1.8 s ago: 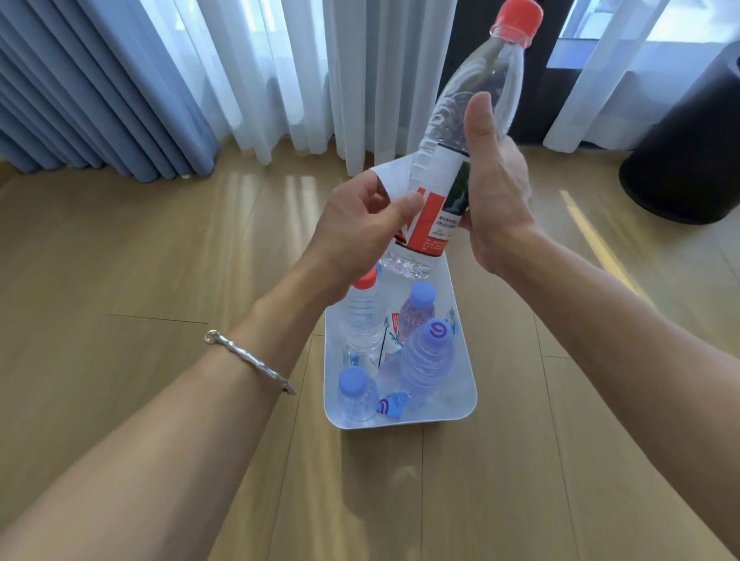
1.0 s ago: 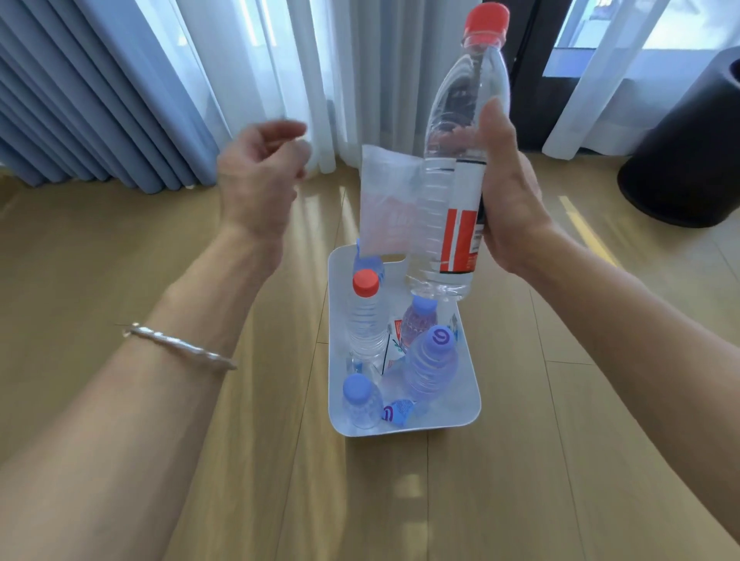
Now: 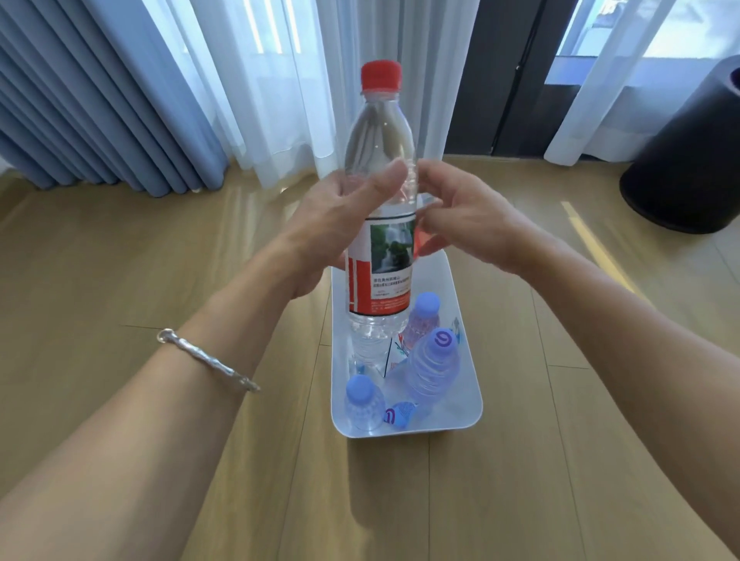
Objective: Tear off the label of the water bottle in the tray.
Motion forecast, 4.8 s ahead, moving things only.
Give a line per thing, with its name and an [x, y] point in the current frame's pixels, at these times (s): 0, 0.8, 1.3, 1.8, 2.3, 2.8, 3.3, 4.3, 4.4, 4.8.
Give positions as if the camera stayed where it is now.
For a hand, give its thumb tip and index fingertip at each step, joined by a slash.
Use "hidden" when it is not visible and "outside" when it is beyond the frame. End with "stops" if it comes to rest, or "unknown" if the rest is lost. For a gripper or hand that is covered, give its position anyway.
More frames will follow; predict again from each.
clear bottle with red cap: [379, 208] [305, 183] [285, 154] [330, 164] [398, 170] [417, 238] [410, 274] [405, 292] stops
red and white label: [382, 260] [403, 255] [448, 233] [444, 281] [397, 312] stops
small smooth bottle with blue cap: [372, 269] [372, 269] [372, 269] [372, 269] [372, 269] [372, 269] [372, 269] [372, 269] [335, 273] [366, 190]
left hand: [416, 164]/[409, 185] [348, 147]/[293, 151] [321, 100]/[261, 112] [380, 131]/[324, 126] [455, 190]/[398, 147] [410, 255]/[377, 196] [380, 267]/[382, 257] [340, 254]/[331, 222] [339, 254]/[331, 220] [380, 225]/[345, 183]
right hand: [412, 217]/[384, 179] [459, 221]/[466, 231] [499, 230]/[506, 236] [446, 250]/[448, 250] [432, 93]/[404, 145] [394, 230]/[409, 205] [390, 262]/[405, 251] [368, 254]/[363, 244] [367, 259]/[363, 248] [371, 139]/[362, 116]

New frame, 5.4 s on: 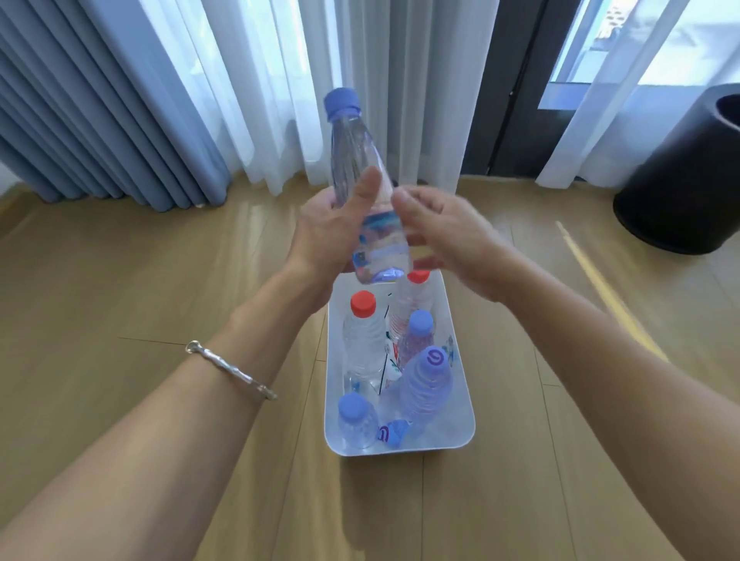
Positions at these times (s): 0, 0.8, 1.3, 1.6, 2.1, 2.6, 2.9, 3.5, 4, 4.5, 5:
small smooth bottle with blue cap: [368, 194] [314, 228] [338, 244] [327, 236] [317, 231] [323, 233] [306, 224] [312, 232] [326, 212] [309, 229] [298, 231]
clear label with blue print: [379, 237] [359, 272] [361, 287] [357, 276] [351, 270] [349, 275] [342, 265] [342, 272] [360, 255] [351, 266] [360, 273]
left hand: [375, 162]/[386, 197] [384, 179]/[355, 195] [380, 205]/[349, 206] [373, 191]/[339, 194] [368, 190]/[331, 194] [377, 212]/[351, 194] [359, 200]/[341, 180] [372, 212]/[347, 187] [379, 192]/[320, 163] [367, 218]/[315, 193] [350, 239]/[333, 181]
right hand: [386, 192]/[375, 207] [384, 206]/[349, 253] [330, 256]/[342, 239] [345, 246]/[342, 229] [361, 245]/[368, 248] [366, 257]/[363, 271] [371, 261]/[371, 269] [350, 272]/[361, 280] [348, 249]/[367, 271] [337, 264]/[355, 287] [383, 285]/[409, 279]

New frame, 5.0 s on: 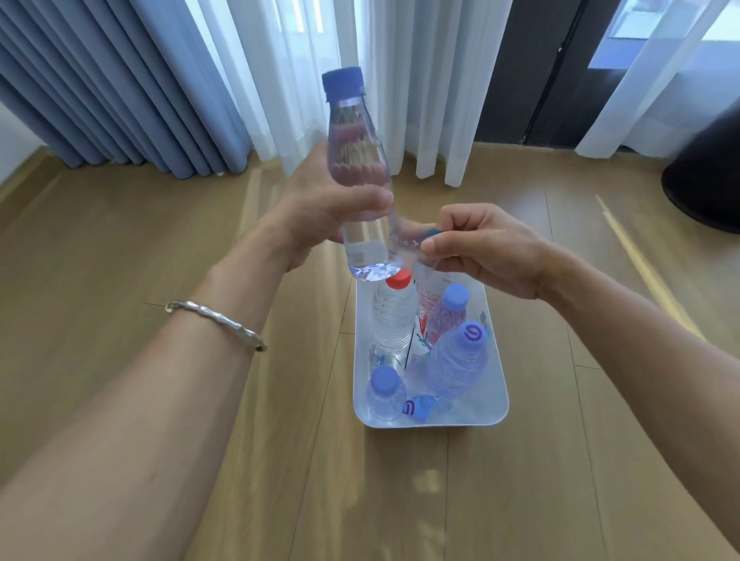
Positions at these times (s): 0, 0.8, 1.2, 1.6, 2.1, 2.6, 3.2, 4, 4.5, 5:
small smooth bottle with blue cap: [361, 179] [332, 200] [364, 185] [341, 191] [365, 197] [253, 183] [351, 203] [338, 211] [340, 212] [347, 215]
clear label with blue print: [399, 241] [351, 249] [409, 243] [387, 261] [431, 266] [526, 244] [411, 256] [398, 246] [464, 184] [473, 259]
left hand: [391, 203]/[372, 139] [368, 168]/[342, 179] [394, 162]/[372, 151] [375, 160]/[344, 163] [387, 190]/[379, 167] [273, 161]/[252, 150] [386, 188]/[365, 169] [371, 192]/[351, 169] [373, 193]/[353, 167] [379, 201]/[361, 179]
right hand: [422, 255]/[453, 249] [371, 253]/[358, 244] [426, 249]/[458, 246] [400, 268]/[430, 257] [452, 281]/[477, 257] [522, 253]/[542, 245] [406, 267]/[402, 251] [409, 255]/[403, 244] [477, 187]/[460, 194] [487, 277]/[469, 278]

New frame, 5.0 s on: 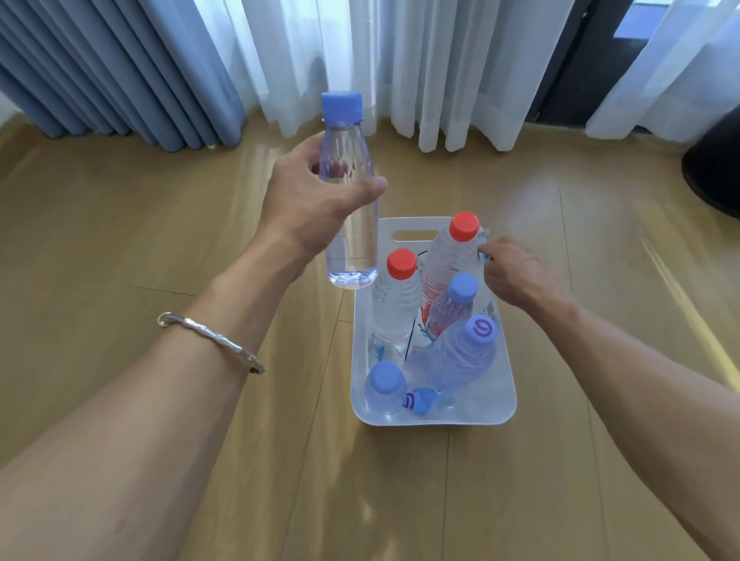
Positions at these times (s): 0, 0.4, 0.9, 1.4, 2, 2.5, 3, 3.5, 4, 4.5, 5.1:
small smooth bottle with blue cap: [348, 194] [353, 194] [365, 197] [359, 195] [371, 203] [370, 202] [367, 203] [371, 201] [367, 208] [369, 209] [394, 240]
clear label with blue print: [482, 245] [483, 243] [483, 237] [482, 248] [485, 233] [484, 242] [485, 255] [481, 261] [481, 262] [484, 269] [484, 269]
left hand: [385, 178]/[364, 153] [392, 181]/[370, 156] [409, 182]/[383, 149] [389, 199]/[362, 158] [396, 208]/[369, 166] [395, 208]/[367, 164] [393, 209]/[371, 170] [394, 208]/[372, 170] [391, 213]/[370, 172] [391, 217]/[368, 177] [407, 249]/[399, 228]
right hand: [497, 265]/[476, 266] [493, 262]/[478, 245] [500, 253]/[489, 246] [494, 269]/[484, 257] [486, 235]/[489, 245] [491, 244]/[491, 253] [490, 252]/[485, 249] [481, 254]/[487, 277] [479, 258]/[477, 266] [488, 255]/[477, 249] [504, 236]/[487, 227]

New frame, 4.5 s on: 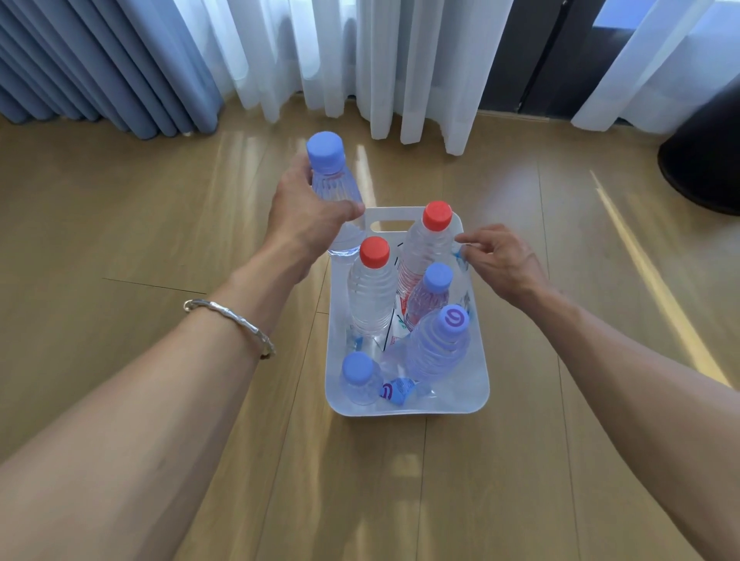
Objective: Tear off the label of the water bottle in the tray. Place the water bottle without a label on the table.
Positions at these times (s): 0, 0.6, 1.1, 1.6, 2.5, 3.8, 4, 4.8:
small smooth bottle with blue cap: [338, 197] [366, 229] [370, 241] [367, 240] [367, 240] hidden hidden hidden
small smooth bottle with blue cap: [361, 379] [361, 379] [361, 379] [361, 379] [376, 375] hidden hidden hidden
left hand: [364, 206]/[339, 165] [382, 240]/[374, 218] [383, 247]/[377, 224] [358, 233]/[352, 240] [408, 370]/[385, 361] unknown
right hand: [464, 245]/[453, 239] [479, 226]/[462, 217] [457, 231]/[447, 216] [459, 249]/[449, 228] [393, 335]/[424, 318] unknown

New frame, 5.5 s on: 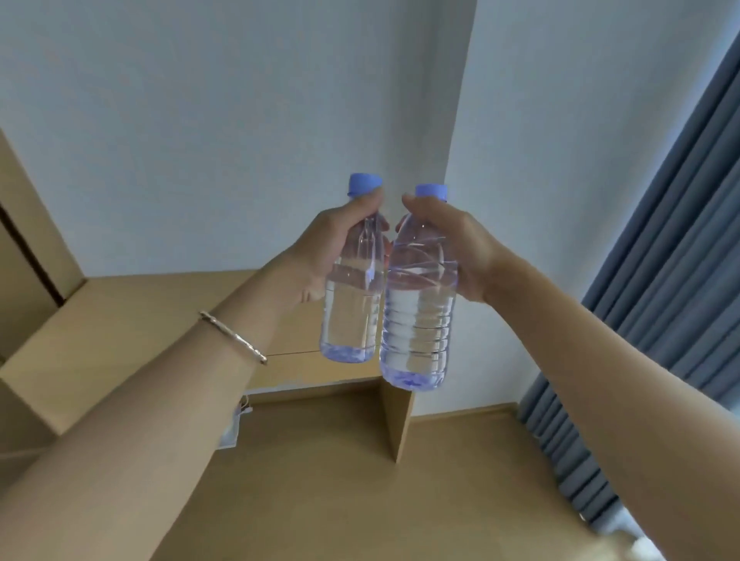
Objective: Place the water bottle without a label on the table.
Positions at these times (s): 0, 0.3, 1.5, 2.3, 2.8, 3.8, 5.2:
small smooth bottle with blue cap: [355, 274] [305, 258] [99, 221] [88, 251] [89, 255] hidden hidden
ribbed bottle with purple logo cap: [420, 291] [356, 264] [131, 228] [115, 257] [114, 256] hidden hidden
left hand: [381, 190]/[389, 229] [320, 196]/[325, 225] [110, 198]/[110, 205] [100, 240]/[95, 240] [99, 243]/[91, 236] [316, 213]/[339, 196] outside
right hand: [399, 201]/[405, 238] [331, 195]/[335, 223] [108, 195]/[115, 205] [92, 237]/[106, 239] [93, 242]/[106, 240] [335, 225]/[366, 216] outside

